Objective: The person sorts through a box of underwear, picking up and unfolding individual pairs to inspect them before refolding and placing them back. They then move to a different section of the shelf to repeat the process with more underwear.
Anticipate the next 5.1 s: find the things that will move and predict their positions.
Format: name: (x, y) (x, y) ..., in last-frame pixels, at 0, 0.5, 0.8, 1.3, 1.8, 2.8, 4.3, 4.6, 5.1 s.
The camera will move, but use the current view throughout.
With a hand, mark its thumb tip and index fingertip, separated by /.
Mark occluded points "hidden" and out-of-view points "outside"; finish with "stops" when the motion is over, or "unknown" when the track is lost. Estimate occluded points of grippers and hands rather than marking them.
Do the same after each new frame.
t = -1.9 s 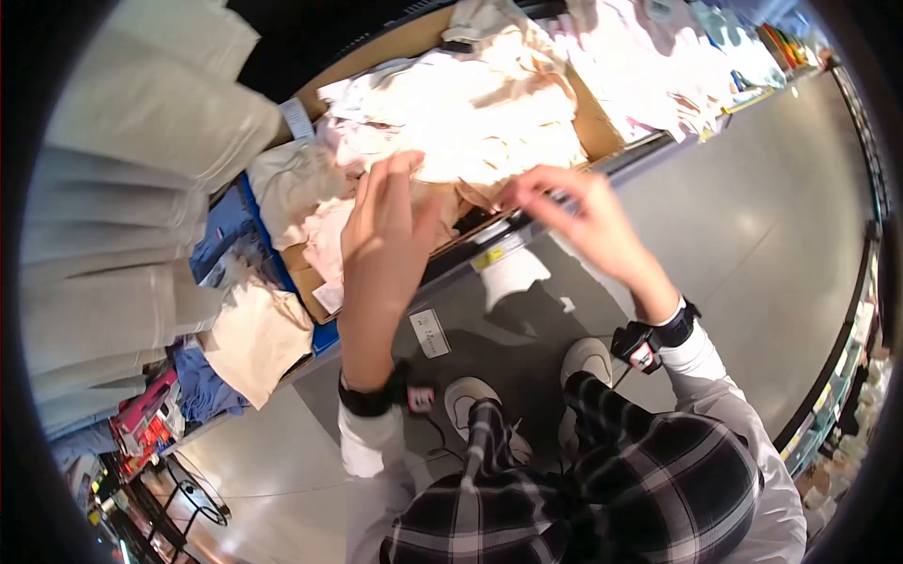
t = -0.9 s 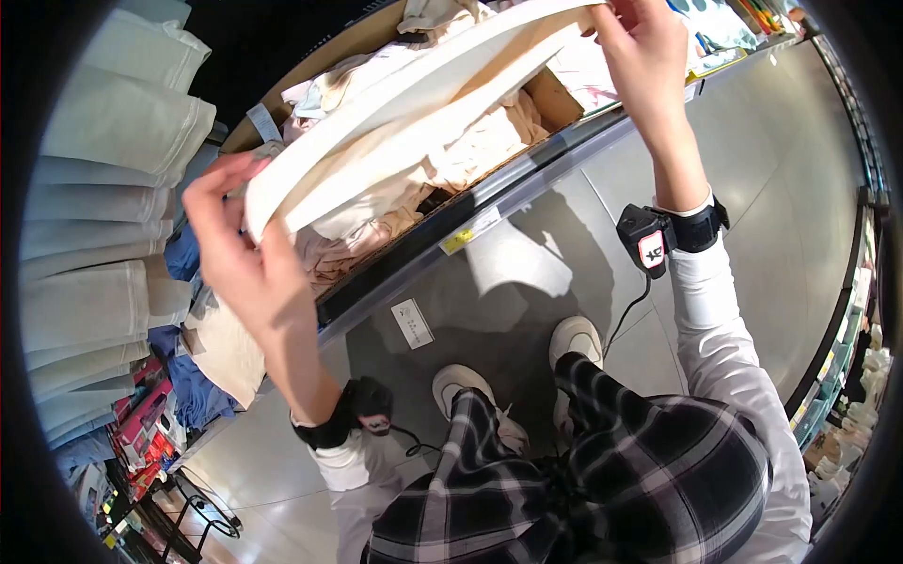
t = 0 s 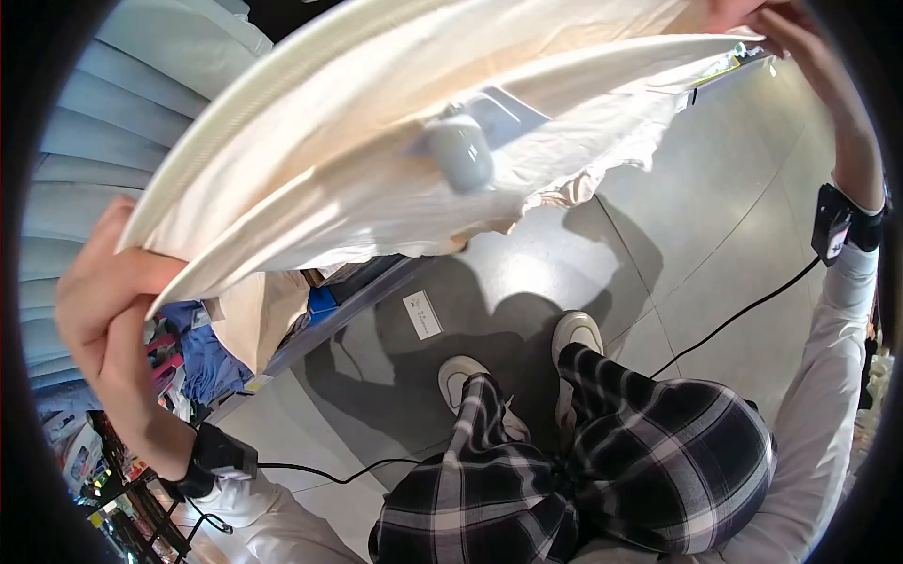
cream underwear with security tag: (430, 155) (432, 147) (400, 128) (313, 81) (446, 164) (430, 138) (439, 123) (437, 140) (433, 125)
left hand: (151, 287)/(168, 280) (146, 216)/(141, 236) (151, 198)/(154, 198) unknown
right hand: (742, 21)/(728, 22) (685, 36)/(738, 46) outside/(734, 15) unknown

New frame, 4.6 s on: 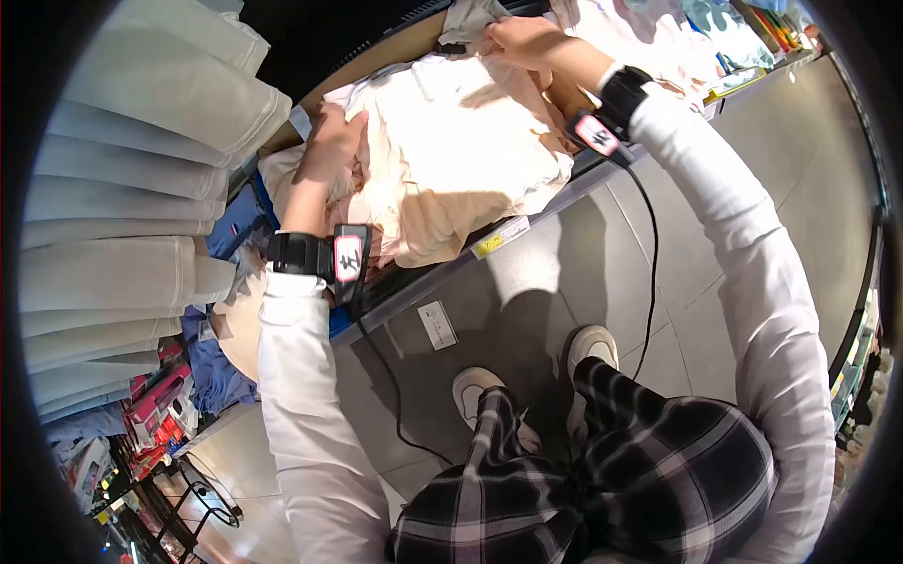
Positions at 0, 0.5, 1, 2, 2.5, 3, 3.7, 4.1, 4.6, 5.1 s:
cream underwear with security tag: (451, 155) (450, 146) (491, 325) (607, 265) (616, 241) (619, 213) (609, 182) (593, 135) (459, 44) (476, 149)
left hand: (361, 106)/(344, 105) (333, 135)/(319, 136) (273, 370)/(233, 369) (470, 305)/(462, 306) (582, 279)/(571, 250) (597, 275)/(569, 229) (551, 249)/(531, 246) (510, 188)/(478, 177) unknown
right hand: (495, 49)/(490, 35) (524, 38)/(522, 40) (818, 238)/(802, 223) (632, 227)/(632, 210) (658, 259)/(661, 239) (665, 224)/(660, 199) (679, 156)/(672, 144) (745, 77)/(749, 57) unknown

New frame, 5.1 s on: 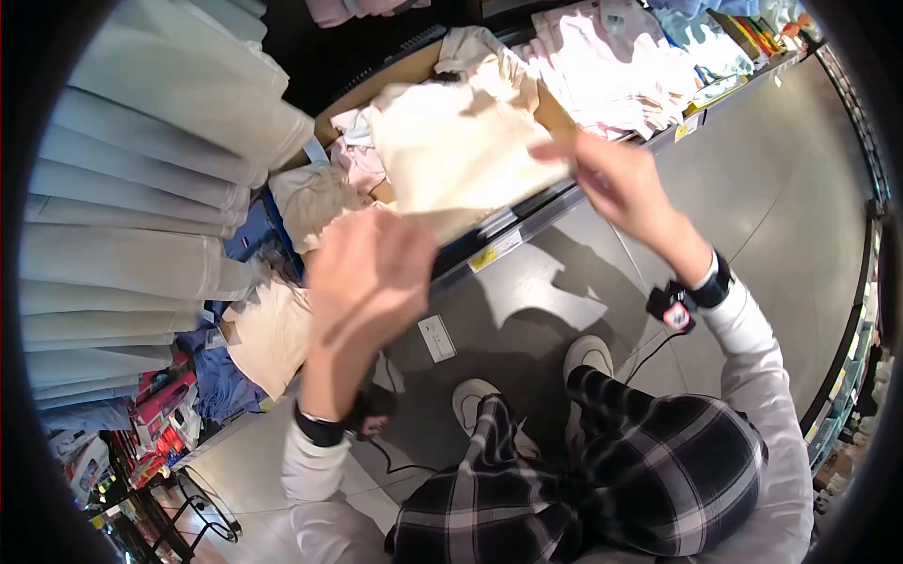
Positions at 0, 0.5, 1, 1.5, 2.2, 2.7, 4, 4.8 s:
cream underwear with security tag: (466, 162) (481, 240) (473, 218) (485, 214) (494, 152) (393, 31) (455, 146) (440, 146)
left hand: (411, 246)/(408, 241) (471, 301)/(469, 288) (381, 136)/(381, 127) (530, 338)/(505, 316) (304, 117)/(300, 45) outside (429, 267)/(425, 248) (401, 137)/(392, 141)
right hand: (571, 170)/(548, 150) (577, 267)/(561, 261) (573, 290)/(557, 292) (573, 274)/(562, 258) outside outside (563, 192)/(545, 183) (454, 103)/(472, 98)

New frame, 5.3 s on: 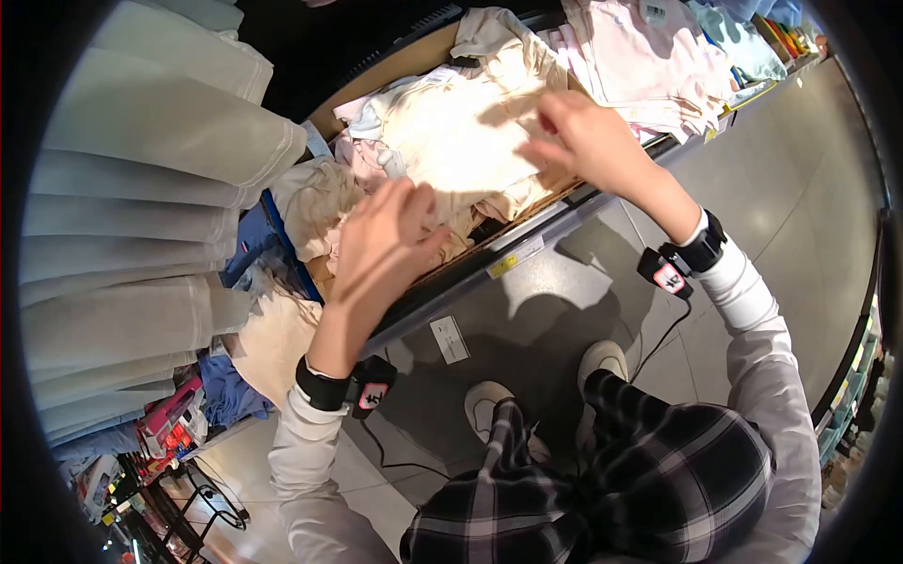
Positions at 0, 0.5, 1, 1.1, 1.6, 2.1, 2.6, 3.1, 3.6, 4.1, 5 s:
cream underwear with security tag: (459, 141) (456, 149) (431, 226) (407, 300) (202, 362) (276, 354) (274, 352) (271, 355) (287, 345) stops
loose bunch of pastel underwear: (395, 162) (395, 162) (395, 162) (395, 162) (395, 162) (395, 162) (395, 162) (395, 162) (395, 162) (395, 162) (469, 147)
left hand: (440, 233)/(422, 211) (432, 202)/(421, 188) (289, 233)/(304, 211) (303, 315)/(316, 290) (169, 385)/(175, 378) (295, 412)/(295, 401) (280, 350)/(237, 345) (229, 330)/(218, 328) (285, 338)/(268, 317) (291, 351)/(254, 319) (404, 225)/(387, 196)
right hand: (531, 150)/(552, 130) (532, 148)/(523, 134) (515, 103)/(504, 88) (524, 167)/(504, 142) (247, 306)/(245, 295) (337, 334)/(322, 339) (333, 351)/(330, 342) (334, 340)/(325, 338) (316, 342)/(283, 331) (349, 302)/(317, 251) (523, 86)/(505, 78)

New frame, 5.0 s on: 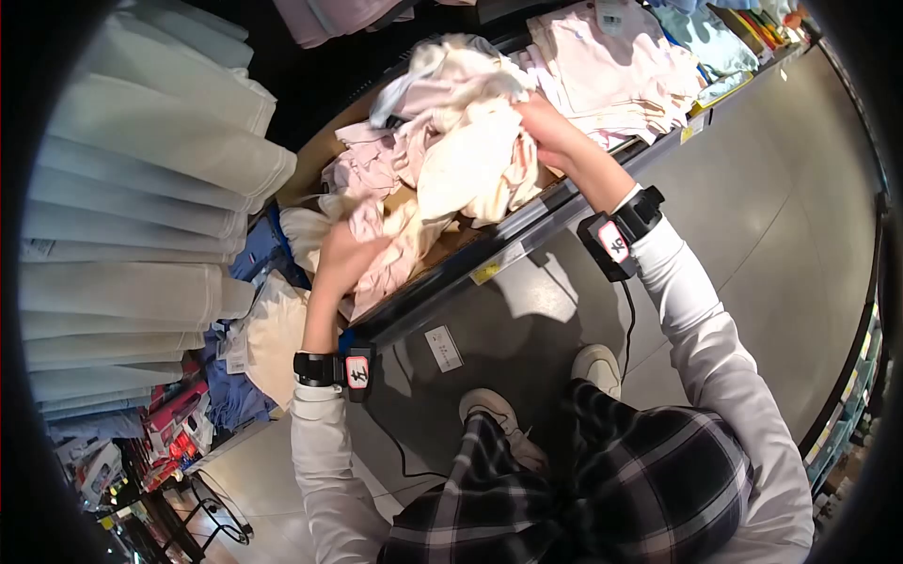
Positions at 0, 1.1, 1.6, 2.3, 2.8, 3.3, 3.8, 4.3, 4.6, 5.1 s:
cream underwear with security tag: (271, 338) (271, 338) (271, 338) (271, 338) (271, 338) (271, 338) (289, 331) (275, 320) hidden hidden
stack of folded cream and pink underwear: (274, 345) (274, 345) (274, 345) (274, 345) (274, 345) (274, 345) (291, 336) (276, 327) (267, 327) (366, 202)
loose bunch of pastel underwear: (437, 162) (456, 154) (578, 55) (578, 60) (581, 80) stops
cream underwear: hidden hidden hidden (548, 41) (558, 67) stops
left hand: (389, 236)/(376, 212) (424, 134)/(439, 142) outside (507, 72)/(444, 53) (420, 291)/(412, 265) (295, 400)/(274, 371) (268, 379)/(262, 367) (223, 339)/(219, 331) (209, 325)/(216, 326) (280, 175)/(278, 159)
right hand: (485, 104)/(472, 98) (486, 129)/(468, 141) (619, 4)/(597, 6) (563, 87)/(585, 27) (478, 166)/(458, 143) (417, 281)/(388, 276) (445, 270)/(417, 269) (362, 312)/(340, 268) (303, 307)/(291, 265) (383, 145)/(380, 131)

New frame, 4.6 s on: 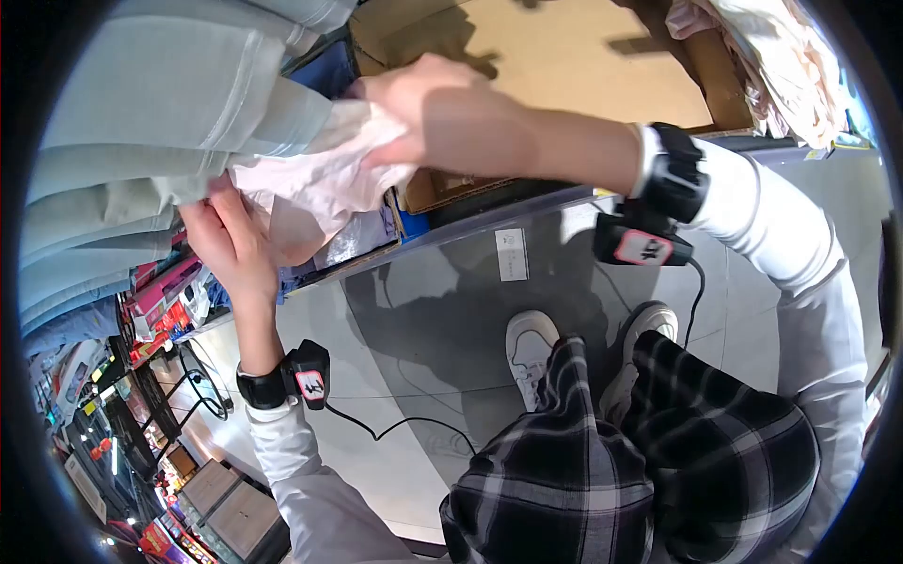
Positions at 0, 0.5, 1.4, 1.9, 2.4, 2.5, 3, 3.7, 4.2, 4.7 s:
cream underwear with security tag: hidden hidden (479, 109) (503, 111) (485, 118) stops
stack of folded cream and pink underwear: (317, 183) (513, 51) (479, 115) (503, 117) (485, 121) stops
cream underwear: (780, 49) (780, 49) (780, 49) (780, 49) (780, 49) (780, 49) (780, 49) (780, 27) (744, 43) (767, 142)
left hand: (216, 175)/(227, 178) outside (431, 162)/(450, 156) (457, 165)/(470, 149) (471, 168)/(477, 83) (461, 169)/(475, 81) (627, 158)/(609, 112) (626, 152)/(620, 139) (687, 31)/(711, 46) (799, 179)/(778, 122)
right hand: (374, 166)/(369, 104) outside (533, 127)/(525, 127) (561, 127)/(541, 112) (546, 152)/(495, 78) (552, 146)/(502, 69) (771, 106)/(783, 79) unknown

